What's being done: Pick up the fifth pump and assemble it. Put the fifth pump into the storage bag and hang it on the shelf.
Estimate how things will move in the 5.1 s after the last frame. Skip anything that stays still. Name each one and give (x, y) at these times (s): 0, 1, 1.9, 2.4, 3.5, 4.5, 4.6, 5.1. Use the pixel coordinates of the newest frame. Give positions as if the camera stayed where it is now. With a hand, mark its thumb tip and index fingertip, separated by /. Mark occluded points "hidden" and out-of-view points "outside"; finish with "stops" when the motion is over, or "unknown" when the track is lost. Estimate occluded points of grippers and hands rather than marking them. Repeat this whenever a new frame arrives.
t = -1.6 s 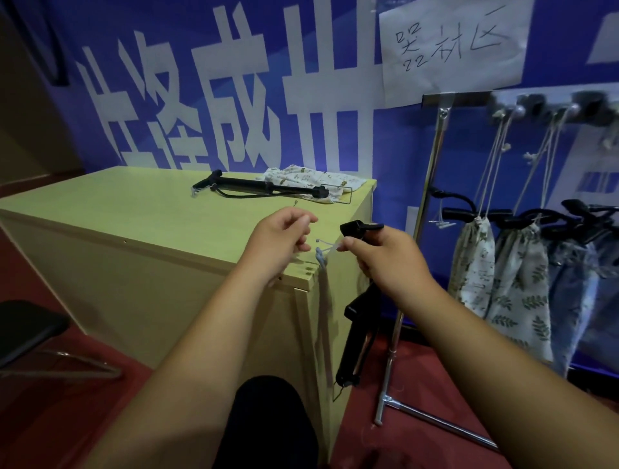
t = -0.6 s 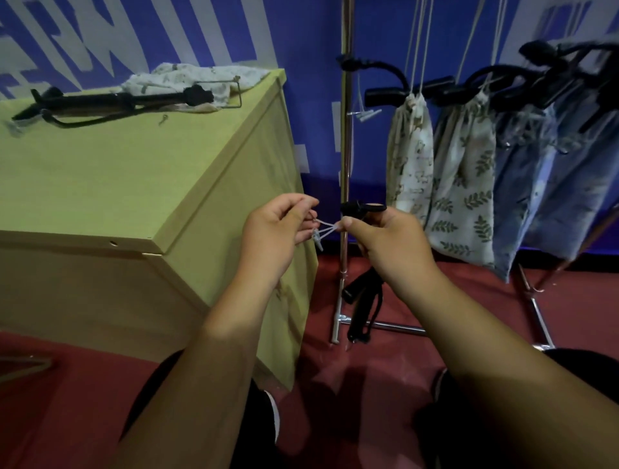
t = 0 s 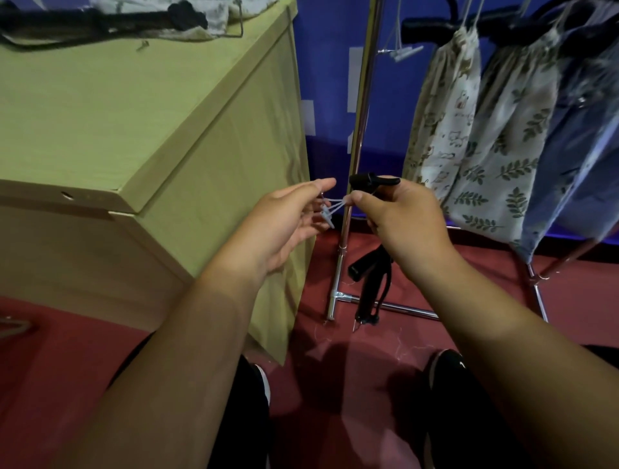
black hand pump: (373, 278) (375, 264) (357, 229) (360, 159) (350, 126) outside outside outside
cream animal-print drawstring bag: (198, 8) (198, 8) (198, 8) (198, 8) (198, 8) (198, 8) (185, 1) outside
small metal inflation needle: (322, 197) (335, 179) hidden hidden hidden hidden hidden hidden
left hand: (319, 189)/(334, 184) (340, 231)/(349, 228) (329, 144)/(344, 173) (328, 244)/(341, 254) (326, 212)/(337, 200) outside/(226, 4) outside outside
right hand: (358, 191)/(354, 195) (370, 172)/(362, 179) (341, 248)/(350, 237) (332, 185)/(340, 183) (321, 152)/(348, 123) outside outside outside

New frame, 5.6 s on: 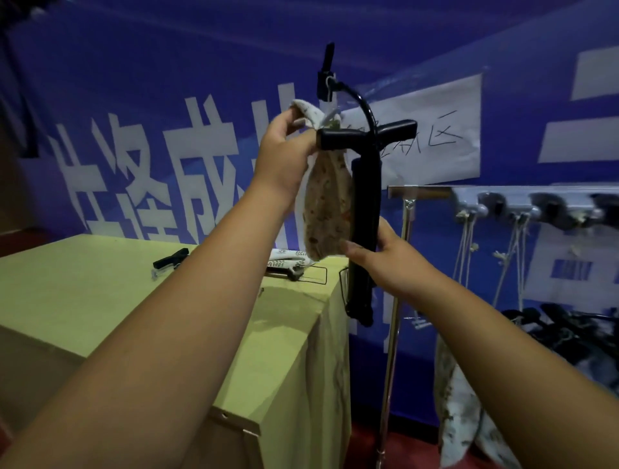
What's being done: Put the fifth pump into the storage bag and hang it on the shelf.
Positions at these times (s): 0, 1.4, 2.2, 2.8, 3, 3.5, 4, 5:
black hand pump: (365, 222) (412, 453) (408, 406) (409, 412) (381, 447) (390, 459) outside outside
cream animal-print drawstring bag: (327, 198) outside outside outside outside outside outside outside
left hand: (326, 132)/(317, 116) (357, 461)/(371, 458) outside outside/(376, 464) (366, 448)/(366, 448) (373, 447)/(373, 447) (366, 460)/(358, 452) outside
right hand: (343, 239)/(346, 214) (394, 460)/(397, 441) (388, 429)/(387, 412) (385, 442)/(385, 424) outside/(377, 433) outside outside outside

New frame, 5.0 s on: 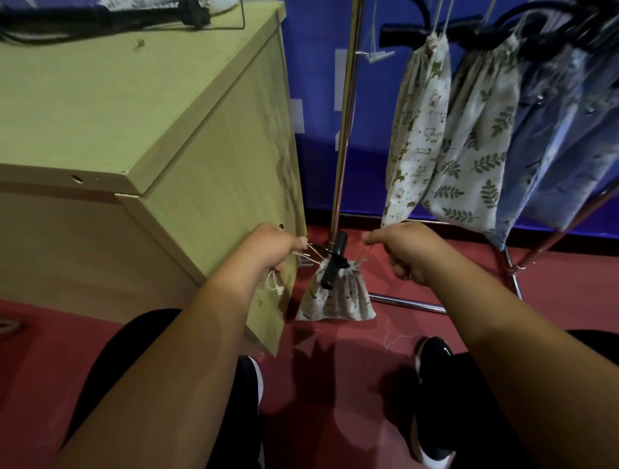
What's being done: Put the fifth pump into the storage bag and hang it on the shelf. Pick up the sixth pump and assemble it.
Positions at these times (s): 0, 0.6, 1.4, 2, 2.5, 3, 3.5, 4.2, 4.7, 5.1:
black hand pump: (335, 261) (332, 274) (364, 275) (443, 228) outside outside outside outside stops
cream animal-print drawstring bag: (337, 298) (320, 295) (356, 302) (462, 339) outside outside outside outside stops
left hand: (308, 240)/(297, 249) (334, 221)/(338, 214) (371, 210)/(379, 209) (558, 64)/(544, 85) unknown
right hand: (365, 240)/(375, 245) (346, 214)/(337, 228) (371, 185)/(368, 200) (601, 47)/(594, 75) unknown

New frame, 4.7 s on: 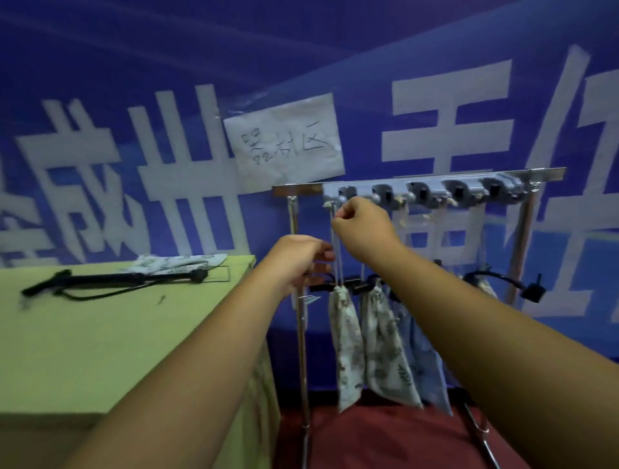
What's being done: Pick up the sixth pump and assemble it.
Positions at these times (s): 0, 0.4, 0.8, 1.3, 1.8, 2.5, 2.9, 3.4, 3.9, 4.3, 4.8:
black hand pump with white logo: (121, 279) (121, 279) (121, 279) (132, 280) (112, 279) (109, 248) (208, 268) (299, 330) (337, 390) (344, 441) (343, 456)
left hand: (325, 246)/(333, 250) (193, 266)/(201, 266) (124, 296)/(133, 294) (128, 301)/(132, 302) (89, 282)/(99, 283) (50, 222)/(69, 225) (175, 251)/(172, 239) (280, 312)/(295, 318) (303, 354)/(304, 355) (295, 366)/(300, 370) (292, 366)/(294, 371)
right hand: (342, 219)/(342, 224) (230, 253)/(229, 256) (196, 272)/(194, 275) (184, 278)/(186, 271) (129, 267)/(137, 273) (161, 317)/(156, 330) (219, 266)/(221, 277) (269, 247)/(272, 257) (301, 317)/(304, 312) (307, 373)/(310, 372) (299, 389)/(301, 392)

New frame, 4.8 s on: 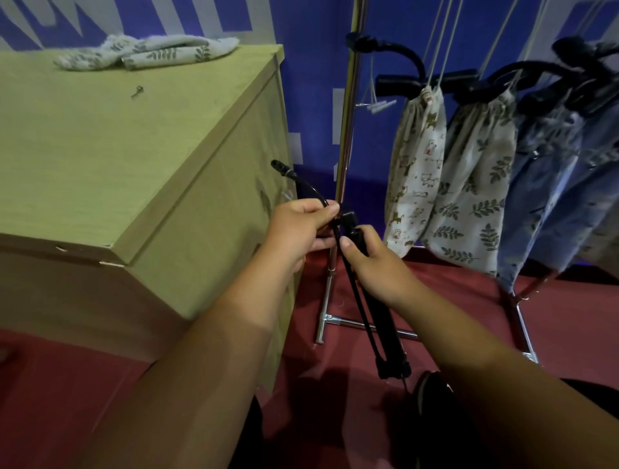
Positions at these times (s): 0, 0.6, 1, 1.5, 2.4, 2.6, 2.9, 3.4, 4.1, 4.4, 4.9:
black hand pump with white logo: (377, 305) (376, 308) (348, 260) (365, 286) (285, 202) (275, 199) (271, 189) (288, 199) (329, 255) (332, 260) (309, 275)
small metal inflation needle: (137, 92) (137, 92) (137, 92) (137, 92) hidden hidden hidden (170, 40) outside outside (216, 17)
left hand: (335, 209)/(338, 215) (342, 203)/(347, 204) (348, 207)/(358, 210) (363, 210)/(372, 200) (111, 64)/(124, 82) (125, 76)/(107, 90) (137, 92)/(123, 96) (162, 63)/(185, 49) (219, 5)/outside (214, 2)/outside outside
right hand: (343, 237)/(345, 241) (327, 250)/(335, 239) (381, 219)/(366, 209) (336, 138)/(325, 148) outside/(238, 35) outside/(235, 35) (231, 26)/(235, 54) (244, 31)/(237, 56) outside/(268, 11) outside/(270, 22) (295, 12)/(275, 35)

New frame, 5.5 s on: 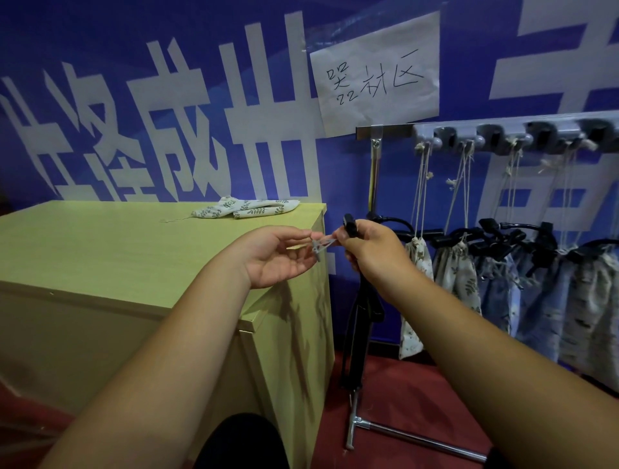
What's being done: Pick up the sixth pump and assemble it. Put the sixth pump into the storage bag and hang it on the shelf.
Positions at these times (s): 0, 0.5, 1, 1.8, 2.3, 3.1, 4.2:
black hand pump with white logo: (361, 329) (358, 333) (355, 312) (356, 212) (351, 179) (324, 170) (324, 159)
white leaf-print drawstring bag: (246, 208) (246, 208) (246, 208) (246, 208) (246, 208) (246, 208) (297, 170)
small metal inflation needle: (314, 243) (314, 241) hidden hidden hidden hidden (314, 38)
left hand: (313, 236)/(324, 237) (310, 243)/(321, 235) (367, 294)/(368, 278) (315, 200)/(324, 239) (327, 262)/(335, 259) (278, 219)/(284, 214) (279, 108)/(293, 115)
right hand: (341, 230)/(334, 238) (342, 231)/(334, 237) (344, 190)/(341, 196) (340, 247)/(351, 241) (329, 202)/(335, 195) (313, 191)/(318, 182) (309, 186)/(308, 178)

